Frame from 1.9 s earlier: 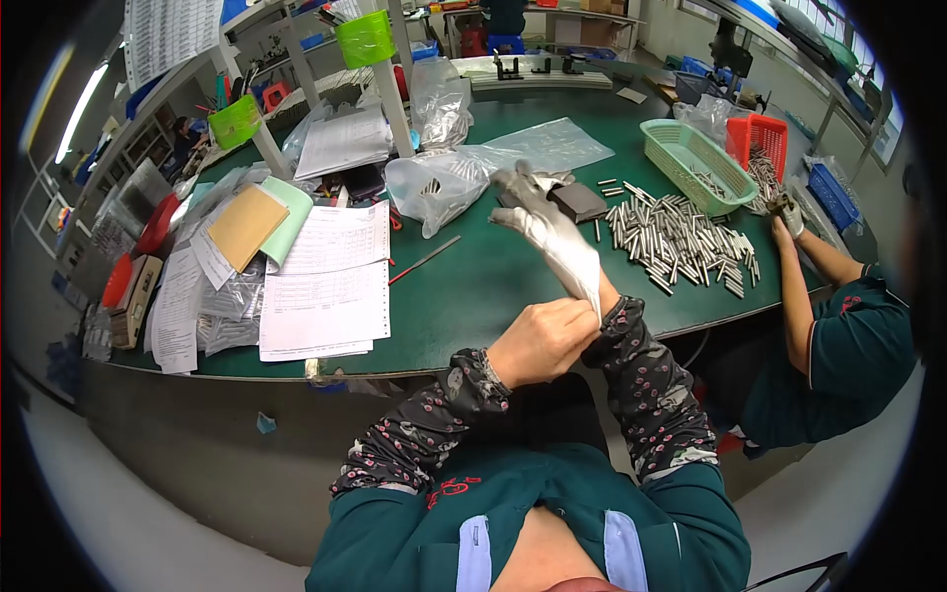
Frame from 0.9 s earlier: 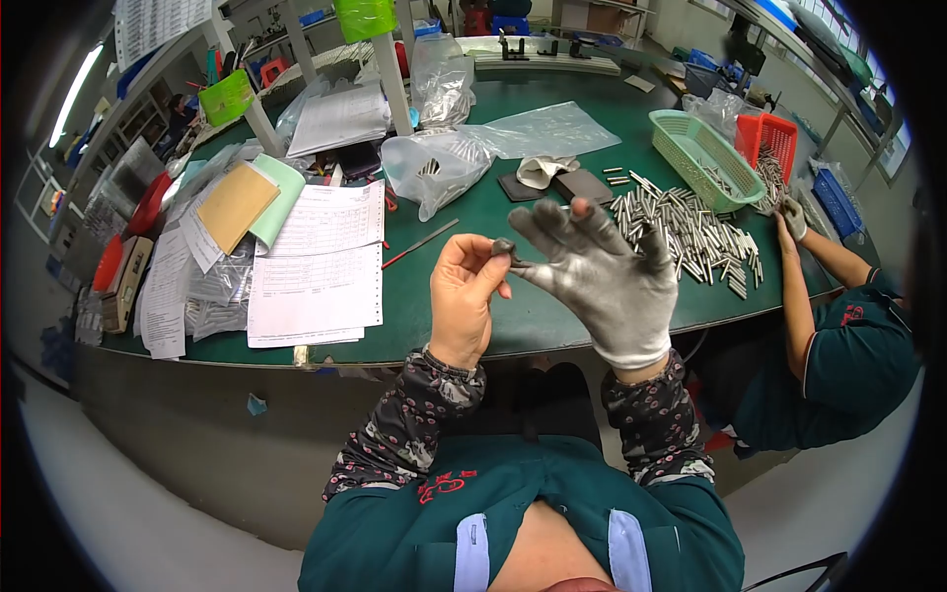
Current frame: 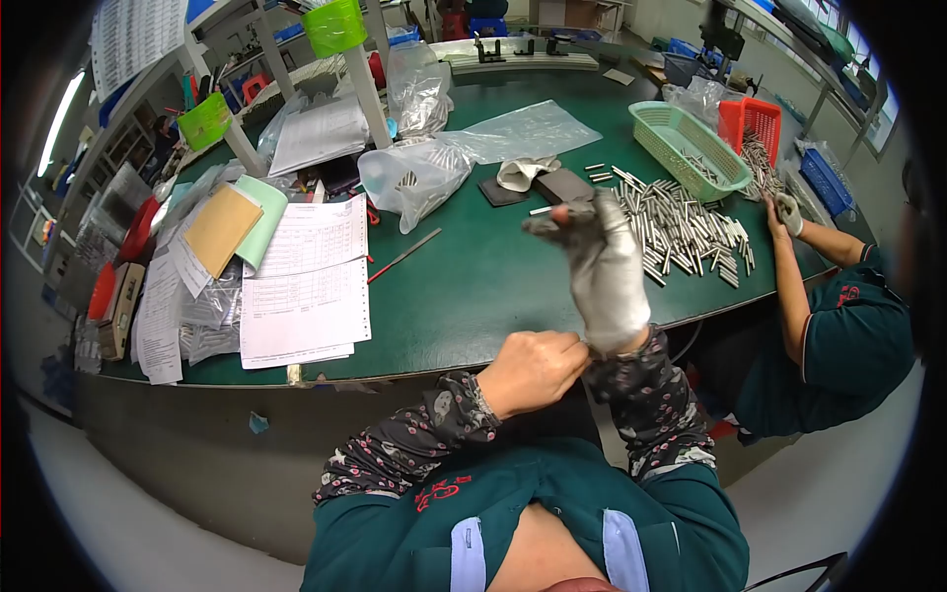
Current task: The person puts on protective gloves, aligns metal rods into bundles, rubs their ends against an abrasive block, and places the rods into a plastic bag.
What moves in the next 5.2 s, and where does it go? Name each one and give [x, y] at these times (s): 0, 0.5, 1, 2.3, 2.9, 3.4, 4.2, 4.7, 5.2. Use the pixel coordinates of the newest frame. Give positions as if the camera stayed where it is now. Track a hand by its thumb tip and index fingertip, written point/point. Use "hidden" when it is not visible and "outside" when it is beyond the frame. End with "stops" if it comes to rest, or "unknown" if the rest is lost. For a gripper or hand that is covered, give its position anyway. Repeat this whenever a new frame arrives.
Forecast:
left hand: [586, 369]/[578, 355] [600, 359]/[580, 352] [509, 199]/[509, 173] [515, 248]/[513, 234] [466, 232]/[479, 217] [513, 255]/[522, 256] [408, 224]/[444, 192] [410, 229]/[473, 199] [455, 303]/[547, 222]
right hand: [613, 194]/[566, 198] [518, 225]/[556, 157] [557, 185]/[557, 163] [544, 246]/[537, 213] [484, 332]/[471, 306] [469, 375]/[452, 349] [460, 421]/[448, 404] [485, 433]/[486, 425] [496, 412]/[492, 403]

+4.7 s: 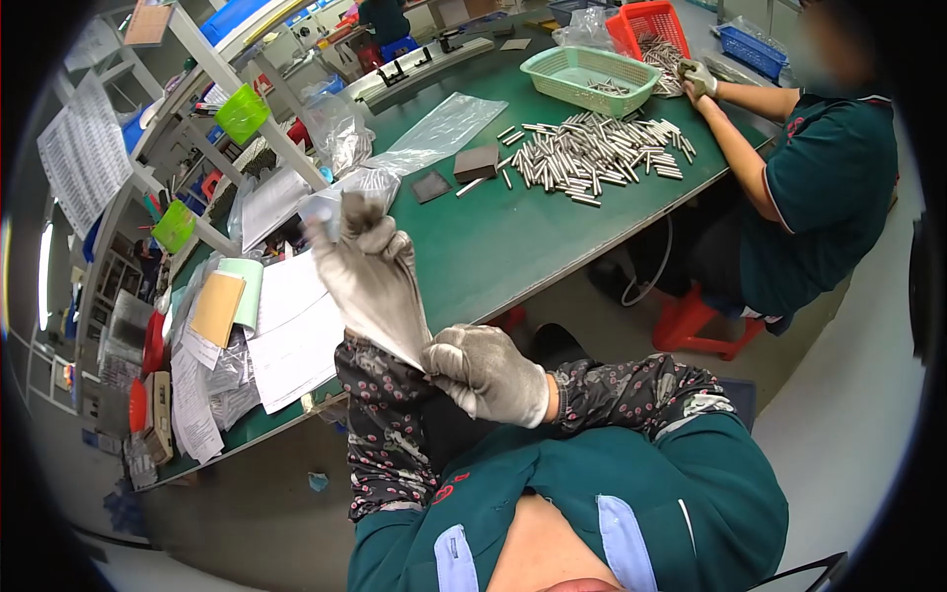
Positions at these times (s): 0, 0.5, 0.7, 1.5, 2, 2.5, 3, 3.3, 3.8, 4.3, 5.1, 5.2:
bunch of metal rods: hidden hidden hidden [561, 165] [524, 220] [468, 249] [504, 247] [494, 253] [479, 272] [474, 273] [469, 282] [470, 284]
left hand: [307, 234]/[344, 196] [335, 266]/[386, 186] [342, 257]/[391, 179] [567, 200]/[573, 153] [521, 250]/[522, 203] [475, 289]/[458, 227] [500, 271]/[508, 234] [490, 272]/[490, 243] [471, 289]/[468, 264] [472, 282]/[459, 274] [454, 286]/[447, 275] [455, 287]/[448, 277]
right hand: [436, 380]/[427, 369] [451, 363]/[447, 357] [462, 363]/[464, 359] [563, 218]/[565, 174] [524, 260]/[521, 223] [476, 265]/[482, 229] [569, 228]/[555, 206] [568, 225]/[564, 214] [520, 252]/[518, 243] [505, 269]/[493, 251] [487, 290]/[469, 270] [488, 292]/[473, 271]

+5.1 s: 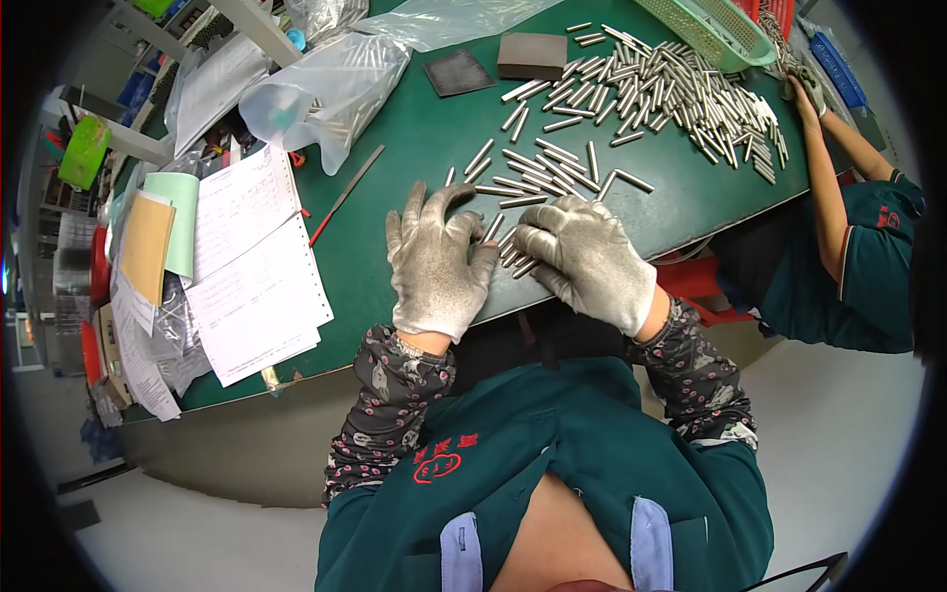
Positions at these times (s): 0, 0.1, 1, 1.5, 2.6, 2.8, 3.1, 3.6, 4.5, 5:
bunch of metal rods: [512, 252] [512, 254] [532, 252] [534, 253] [527, 264] [526, 264] [527, 265] [515, 263] [518, 262] [529, 262]
single metal rod: hidden hidden hidden hidden hidden hidden hidden [518, 248] [522, 240] [434, 165]
left hand: [485, 247]/[477, 228] [486, 249]/[477, 233] [469, 265]/[473, 256] [519, 288]/[492, 229] [511, 297]/[502, 238] [516, 297]/[504, 238] [525, 295]/[509, 234] [526, 275]/[523, 226] [525, 271]/[508, 208] [438, 190]/[426, 142]
right hand: [540, 274]/[519, 239] [540, 276]/[523, 239] [572, 248]/[555, 220] [580, 256]/[573, 231] [538, 288]/[536, 230] [538, 288]/[534, 231] [546, 289]/[531, 235] [522, 259]/[519, 245] [533, 241]/[519, 237] [598, 209]/[586, 208]

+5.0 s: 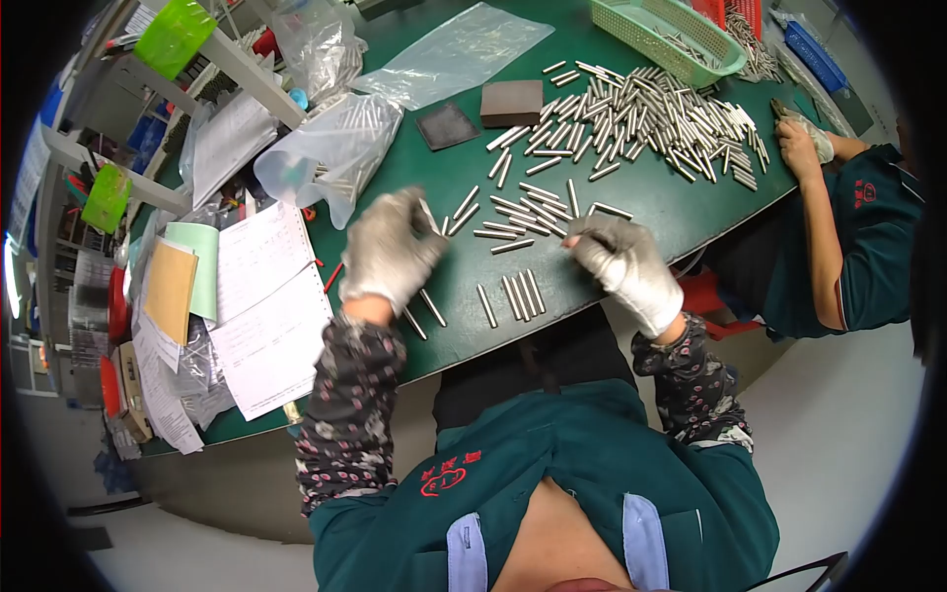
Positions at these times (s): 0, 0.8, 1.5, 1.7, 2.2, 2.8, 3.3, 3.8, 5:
bunch of metal rods: [521, 296] [521, 296] [504, 301] [502, 301] [508, 301] [502, 305] [489, 309] [492, 307] [495, 317]
single metal rod: [429, 216] [406, 198] stops
left hand: [434, 238]/[420, 196] [438, 347]/[414, 283] [483, 347]/[465, 276] [483, 340]/[469, 284] [444, 322]/[454, 292] [472, 340]/[454, 272] [477, 345]/[461, 268] [417, 320]/[424, 296] [505, 358]/[517, 305]
right hand: [573, 243]/[565, 243] [570, 255]/[562, 249] [546, 286]/[535, 273] [546, 287]/[536, 273] [553, 292]/[541, 275] [536, 331]/[516, 264] [500, 337]/[478, 279] [503, 335]/[486, 272] [585, 254]/[574, 238]

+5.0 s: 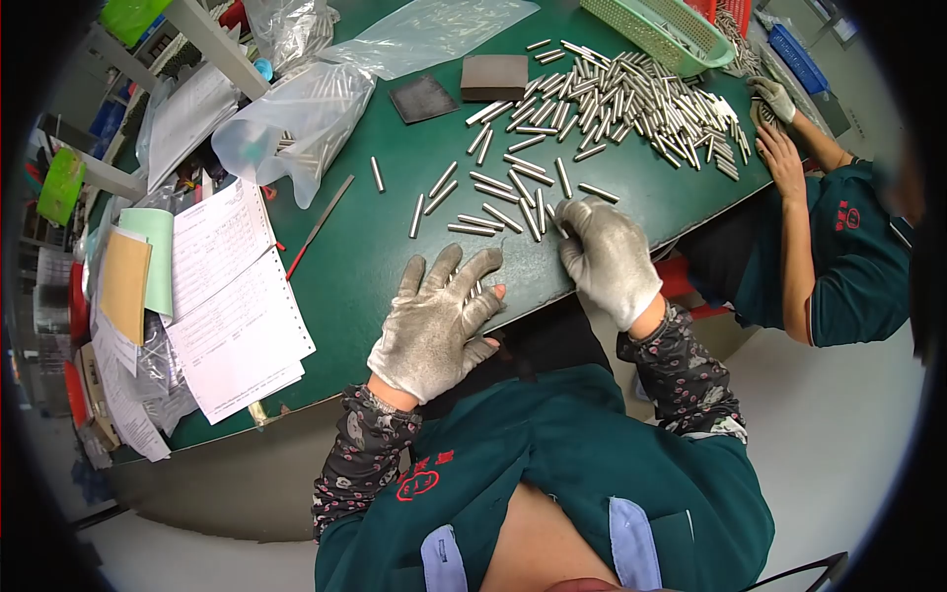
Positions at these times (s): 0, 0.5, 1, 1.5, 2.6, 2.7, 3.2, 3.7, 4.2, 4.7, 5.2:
left hand: [487, 347]/[499, 291] [486, 346]/[502, 290] [486, 345]/[500, 293] [487, 348]/[502, 278] [457, 295]/[437, 247] [454, 324]/[430, 264] [475, 322]/[456, 266] [451, 249]/[461, 225] [458, 241]/[463, 214] [446, 238]/[444, 225] [412, 330]/[393, 319]
right hand: [572, 238]/[560, 220] [566, 221]/[542, 202] [547, 241]/[527, 217] [537, 272]/[541, 255] [532, 301]/[506, 287] [524, 314]/[498, 291] [506, 299]/[489, 263] [515, 220]/[504, 211] [510, 225]/[491, 214] [513, 241]/[494, 216] [509, 285]/[504, 249]

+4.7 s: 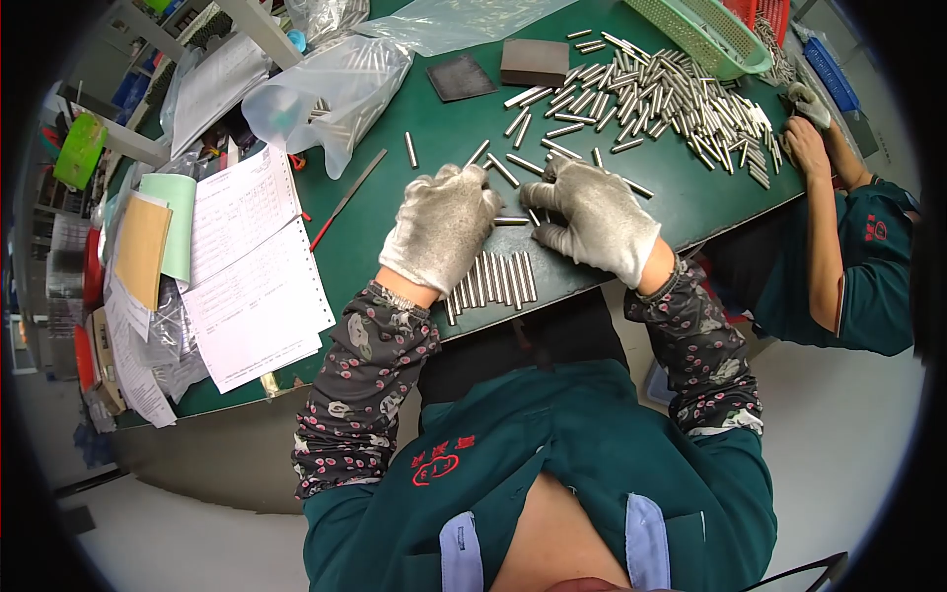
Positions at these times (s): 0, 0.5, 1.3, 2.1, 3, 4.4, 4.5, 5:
small bunch of metal rods: hidden [568, 164] [568, 164] [568, 164] [579, 173] [587, 199] [588, 200] [590, 220]
left hand: [478, 219]/[477, 205] [438, 310]/[419, 297] [461, 331]/[456, 262] [478, 322]/[469, 254] [538, 178]/[556, 156] [550, 196]/[552, 157] [554, 199]/[561, 159] [551, 190]/[574, 155]
right hand: [547, 227]/[529, 200] [541, 271]/[538, 234] [537, 313]/[507, 249] [645, 187]/[628, 172] [665, 194]/[656, 168] [606, 200]/[610, 186] [611, 202]/[613, 187] [608, 225]/[579, 219]

